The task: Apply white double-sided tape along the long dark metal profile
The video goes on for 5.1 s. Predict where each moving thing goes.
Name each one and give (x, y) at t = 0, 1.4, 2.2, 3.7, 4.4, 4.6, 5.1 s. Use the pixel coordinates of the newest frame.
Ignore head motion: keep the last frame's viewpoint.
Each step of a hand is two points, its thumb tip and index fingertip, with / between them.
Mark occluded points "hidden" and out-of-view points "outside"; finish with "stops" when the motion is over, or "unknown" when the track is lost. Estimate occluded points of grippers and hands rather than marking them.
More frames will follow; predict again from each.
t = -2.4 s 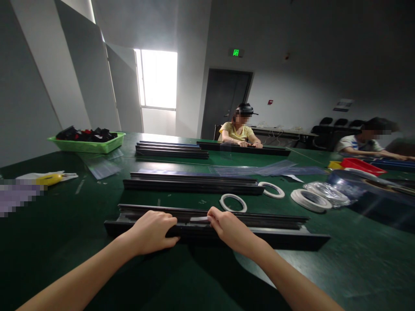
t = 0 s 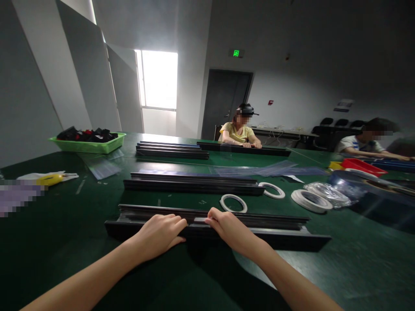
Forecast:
long dark metal profile: (213, 229) (201, 228) stops
left hand: (183, 237)/(182, 230) (172, 237)/(168, 233) (173, 237)/(169, 233) (173, 237)/(169, 233) (184, 240)/(184, 231) (183, 238)/(184, 230) (181, 235)/(181, 230)

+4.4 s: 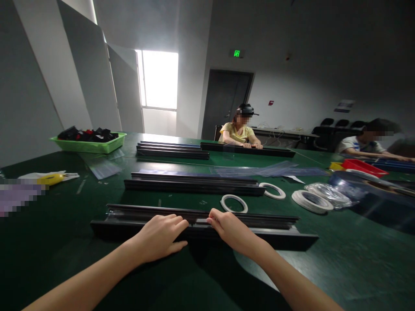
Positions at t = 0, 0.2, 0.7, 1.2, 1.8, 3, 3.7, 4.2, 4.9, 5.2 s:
long dark metal profile: (202, 228) (202, 228) (200, 227) (192, 227) (192, 227) (192, 226) (192, 227) (192, 227) (182, 225) (182, 225)
left hand: (185, 241)/(185, 231) (184, 238)/(184, 230) (181, 235)/(181, 230) (172, 234)/(169, 231) (173, 234)/(169, 230) (173, 234)/(170, 231) (173, 234)/(170, 230) (182, 236)/(180, 229) (173, 233)/(170, 231) (173, 234)/(169, 231)

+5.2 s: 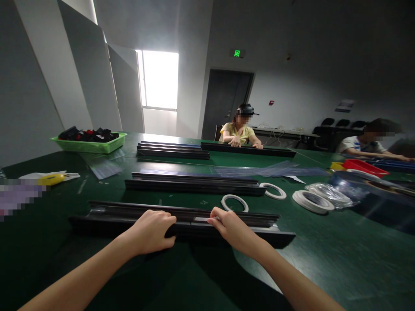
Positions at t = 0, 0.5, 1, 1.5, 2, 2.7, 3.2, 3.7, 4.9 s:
long dark metal profile: (184, 225) (184, 225) (184, 225) (184, 226) (184, 226) (183, 226) (184, 225) (183, 225) (171, 224)
left hand: (174, 234)/(170, 231) (174, 234)/(171, 230) (174, 235)/(172, 230) (174, 234)/(171, 230) (174, 234)/(171, 230) (174, 234)/(172, 230) (174, 234)/(172, 230) (183, 237)/(183, 230) (168, 234)/(166, 231)

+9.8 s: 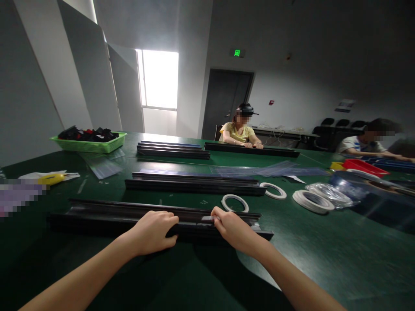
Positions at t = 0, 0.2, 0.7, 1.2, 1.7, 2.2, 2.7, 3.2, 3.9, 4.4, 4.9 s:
long dark metal profile: (164, 223) (164, 223) (164, 223) (164, 223) (165, 223) (157, 223) (153, 222) stops
left hand: (176, 234)/(174, 231) (175, 234)/(173, 231) (175, 234)/(174, 230) (176, 234)/(176, 229) (183, 234)/(184, 229) (174, 233)/(173, 229) stops

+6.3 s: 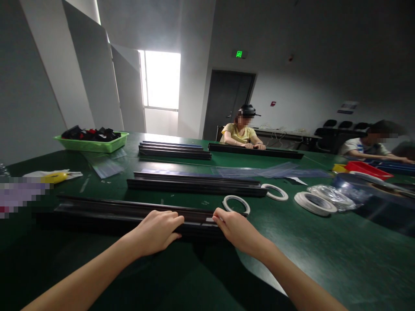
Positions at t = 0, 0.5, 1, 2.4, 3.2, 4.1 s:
long dark metal profile: (152, 221) (142, 220) (141, 220) (141, 220) (141, 220) (135, 220)

